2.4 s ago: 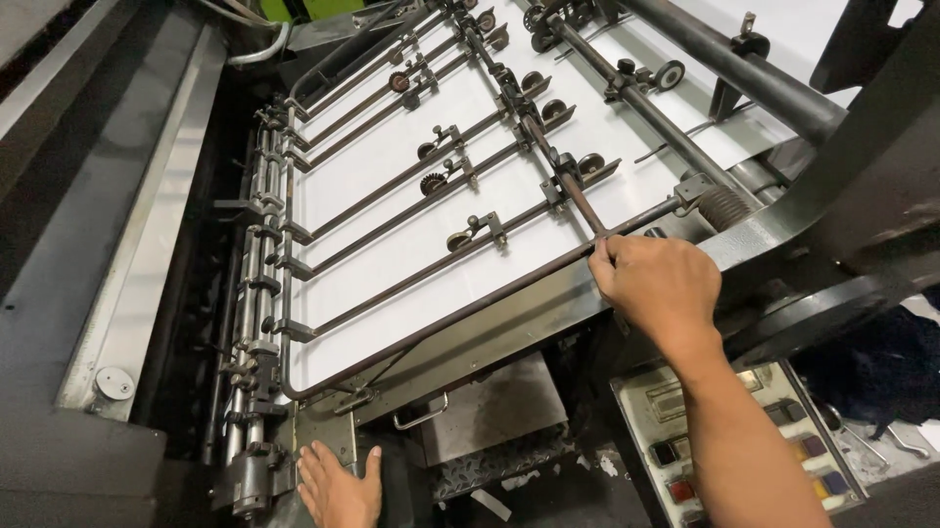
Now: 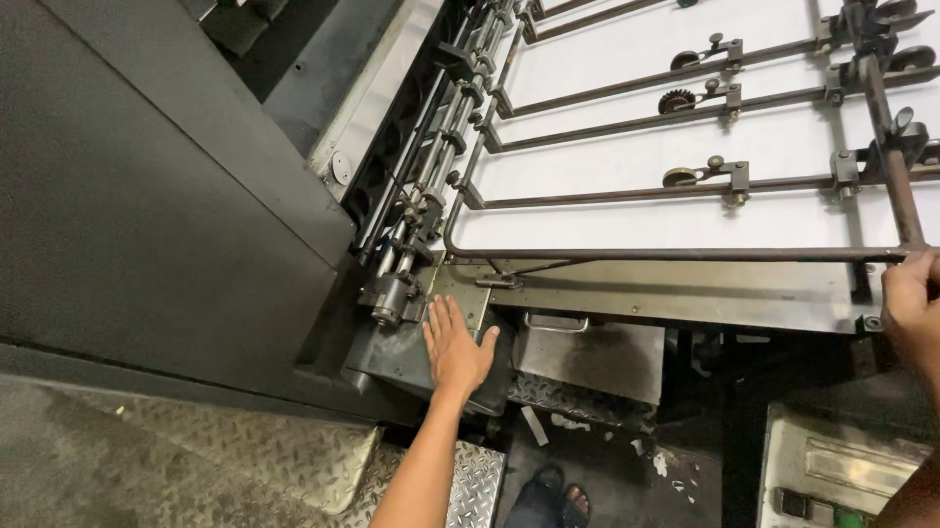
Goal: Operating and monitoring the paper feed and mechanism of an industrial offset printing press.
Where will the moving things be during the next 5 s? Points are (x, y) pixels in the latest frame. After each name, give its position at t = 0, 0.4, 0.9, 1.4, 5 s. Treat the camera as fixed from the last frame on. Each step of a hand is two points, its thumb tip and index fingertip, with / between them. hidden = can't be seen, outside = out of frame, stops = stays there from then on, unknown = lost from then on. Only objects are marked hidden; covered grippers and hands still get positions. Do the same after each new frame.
left hand: (494, 330)/(444, 297) (492, 328)/(442, 296) (491, 326)/(441, 294) (492, 328)/(442, 296) (459, 294)/(435, 263)

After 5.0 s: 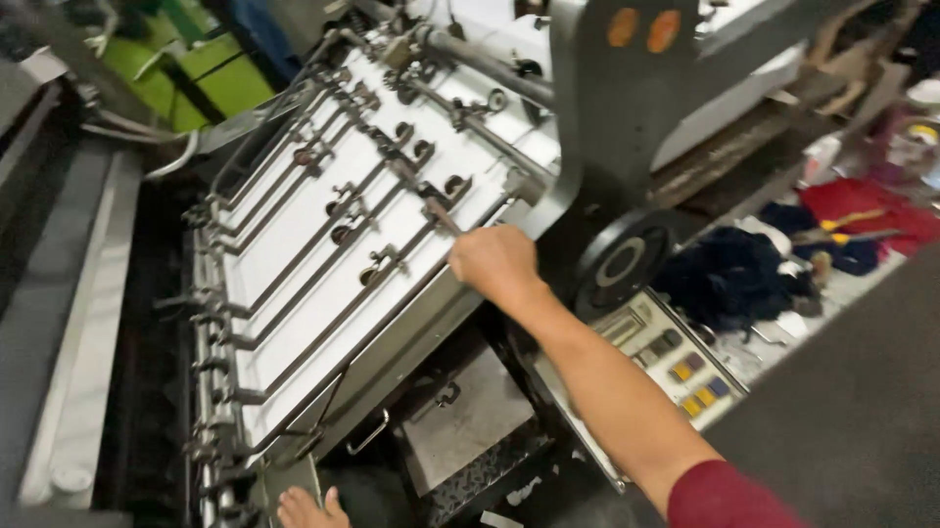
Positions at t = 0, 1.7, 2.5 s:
left hand: (332, 483)/(288, 485) (364, 523)/outside (383, 512)/(325, 522)

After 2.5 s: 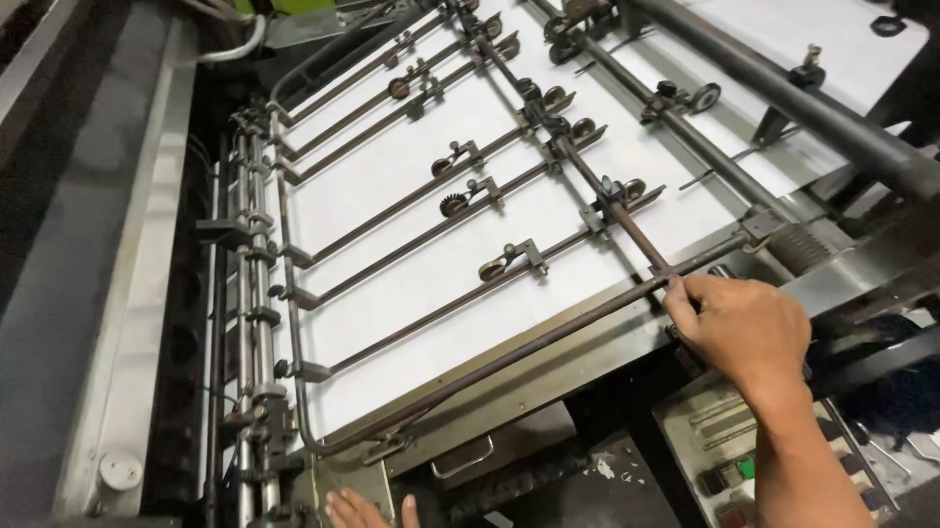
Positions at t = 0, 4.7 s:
left hand: (407, 490)/(345, 485) (383, 498)/(319, 489)

